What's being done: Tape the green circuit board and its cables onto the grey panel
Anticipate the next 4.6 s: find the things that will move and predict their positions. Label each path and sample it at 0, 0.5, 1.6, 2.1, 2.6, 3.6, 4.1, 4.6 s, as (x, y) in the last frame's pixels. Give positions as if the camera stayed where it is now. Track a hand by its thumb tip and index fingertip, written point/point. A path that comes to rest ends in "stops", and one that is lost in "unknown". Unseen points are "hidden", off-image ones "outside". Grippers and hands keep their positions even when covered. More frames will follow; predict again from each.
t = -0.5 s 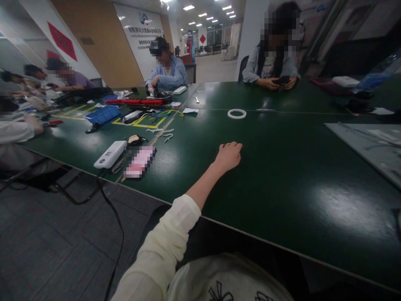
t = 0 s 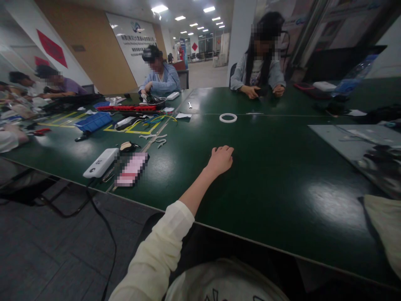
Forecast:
green circuit board in black frame with cables: hidden (380, 138) (245, 163) (246, 163) (247, 164) (246, 162) stops
white tape strip: hidden hidden outside hidden hidden (228, 168) stops
left hand: (232, 157)/(235, 150) (232, 155)/(234, 148) (252, 174)/(251, 157) (252, 174)/(251, 158) (252, 173)/(251, 157) stops

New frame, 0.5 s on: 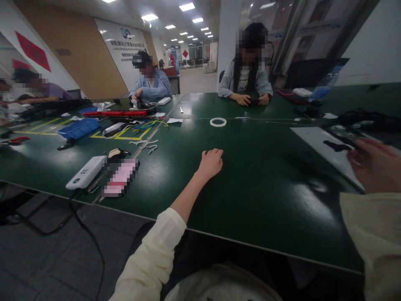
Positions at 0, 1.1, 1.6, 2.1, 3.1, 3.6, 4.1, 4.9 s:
green circuit board in black frame with cables: (348, 138) (234, 166) (235, 166) (236, 167) (235, 165) (236, 163) (236, 163) (230, 167)
white tape strip: hidden outside hidden hidden (218, 171) (219, 170) (218, 171) (217, 173)
left hand: (221, 158)/(224, 151) (241, 176)/(240, 160) (241, 176)/(240, 160) (241, 175)/(240, 160) (242, 175)/(240, 159) (242, 173)/(240, 157) (242, 173)/(240, 157) (231, 179)/(236, 165)
right hand: (346, 144)/(350, 135) (316, 150)/(312, 147) unknown

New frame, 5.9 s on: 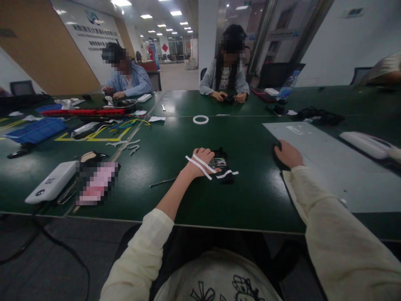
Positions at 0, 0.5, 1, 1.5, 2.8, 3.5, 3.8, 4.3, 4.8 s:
grey metal panel: (319, 155) (317, 162) (286, 159) (265, 167) (225, 168) (219, 167) stops
green circuit board in black frame with cables: (217, 161) (214, 159) (215, 149) (217, 147) (222, 161) (222, 160) (224, 160) (223, 159) (228, 160)
white tape strip: (227, 173) (227, 172) (228, 162) (231, 158) (236, 170) (236, 170) (236, 170) (234, 171) (224, 170)
white tape strip: (199, 166) (196, 165) (192, 161) (192, 159) (209, 171) (209, 169) (209, 169) (208, 169) (206, 167)
white tape strip: (204, 163) (201, 161) (195, 156) (194, 153) (214, 167) (213, 165) (213, 165) (212, 164) (209, 162)
left hand: (220, 171)/(214, 159) (218, 169)/(211, 157) (218, 160)/(209, 148) (216, 156)/(209, 144) (226, 168)/(219, 159) stops

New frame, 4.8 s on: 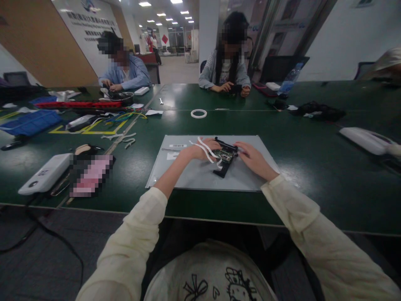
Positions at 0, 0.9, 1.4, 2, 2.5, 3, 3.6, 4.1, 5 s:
green circuit board in black frame with cables: (224, 155) (230, 152) (230, 152) (238, 157) (229, 166) (225, 167) (224, 163) (222, 170) (222, 165)
white tape strip: (219, 165) (219, 165) (219, 165) (219, 165) (219, 165) (219, 165) (219, 165) (219, 165) (222, 140)
white tape strip: (202, 161) (197, 157) (205, 165) (204, 166) (198, 159) (188, 152) (185, 149) (198, 156) (195, 156)
white tape strip: (205, 156) (199, 152) (210, 160) (209, 162) (200, 153) (188, 146) (183, 144) (198, 149) (196, 150)
right hand: (239, 152)/(233, 146) (243, 157)/(242, 150) (242, 159)/(242, 151) (245, 174)/(247, 165) (225, 192)/(217, 179) (228, 164)/(222, 153) (229, 160)/(227, 151) (224, 166)/(222, 158) (220, 141)/(220, 144)

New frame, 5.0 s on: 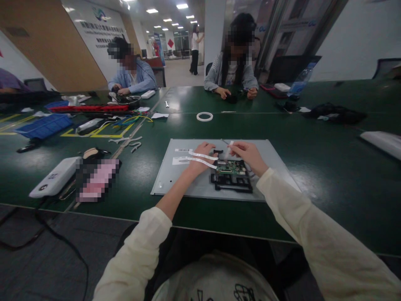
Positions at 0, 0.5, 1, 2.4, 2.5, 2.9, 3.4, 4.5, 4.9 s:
white tape strip: (231, 145) (234, 142) (233, 143) (256, 134) (260, 135) (270, 146) (280, 149) (270, 142) (270, 142)
white tape strip: (202, 161) (203, 162) (203, 163) (209, 172) (208, 171) (207, 170) stops
white tape strip: (203, 156) (205, 157) (205, 157) (215, 169) (214, 167) (213, 165) stops
left hand: (216, 154)/(217, 149) (217, 157)/(222, 157) (216, 156)/(222, 157) (232, 179)/(235, 160) (229, 175)/(231, 159) (226, 170)/(227, 157) stops
right hand: (229, 146)/(228, 150) (235, 143)/(232, 143) (249, 136)/(245, 142) (260, 153)/(257, 142) (264, 153)/(261, 142) (271, 158)/(272, 155) (278, 160)/(281, 157) (268, 161)/(267, 151) (268, 161)/(267, 151)

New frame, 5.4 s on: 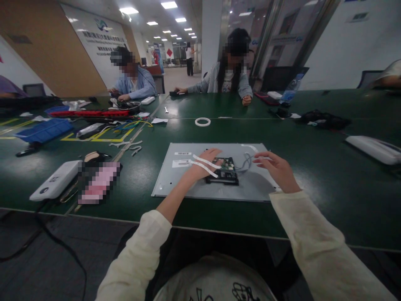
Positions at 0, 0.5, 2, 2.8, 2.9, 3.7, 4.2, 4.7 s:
white tape strip: (204, 168) (201, 165) (189, 166) (191, 159) stops
white tape strip: (207, 162) (203, 158) (192, 161) (192, 154) stops
left hand: (222, 161)/(223, 152) (226, 159)/(224, 165) (209, 157)/(205, 166) (203, 154)/(201, 160) stops
right hand: (257, 158)/(255, 157) (235, 162)/(235, 169) (222, 158)/(219, 157) (216, 154)/(216, 155) stops

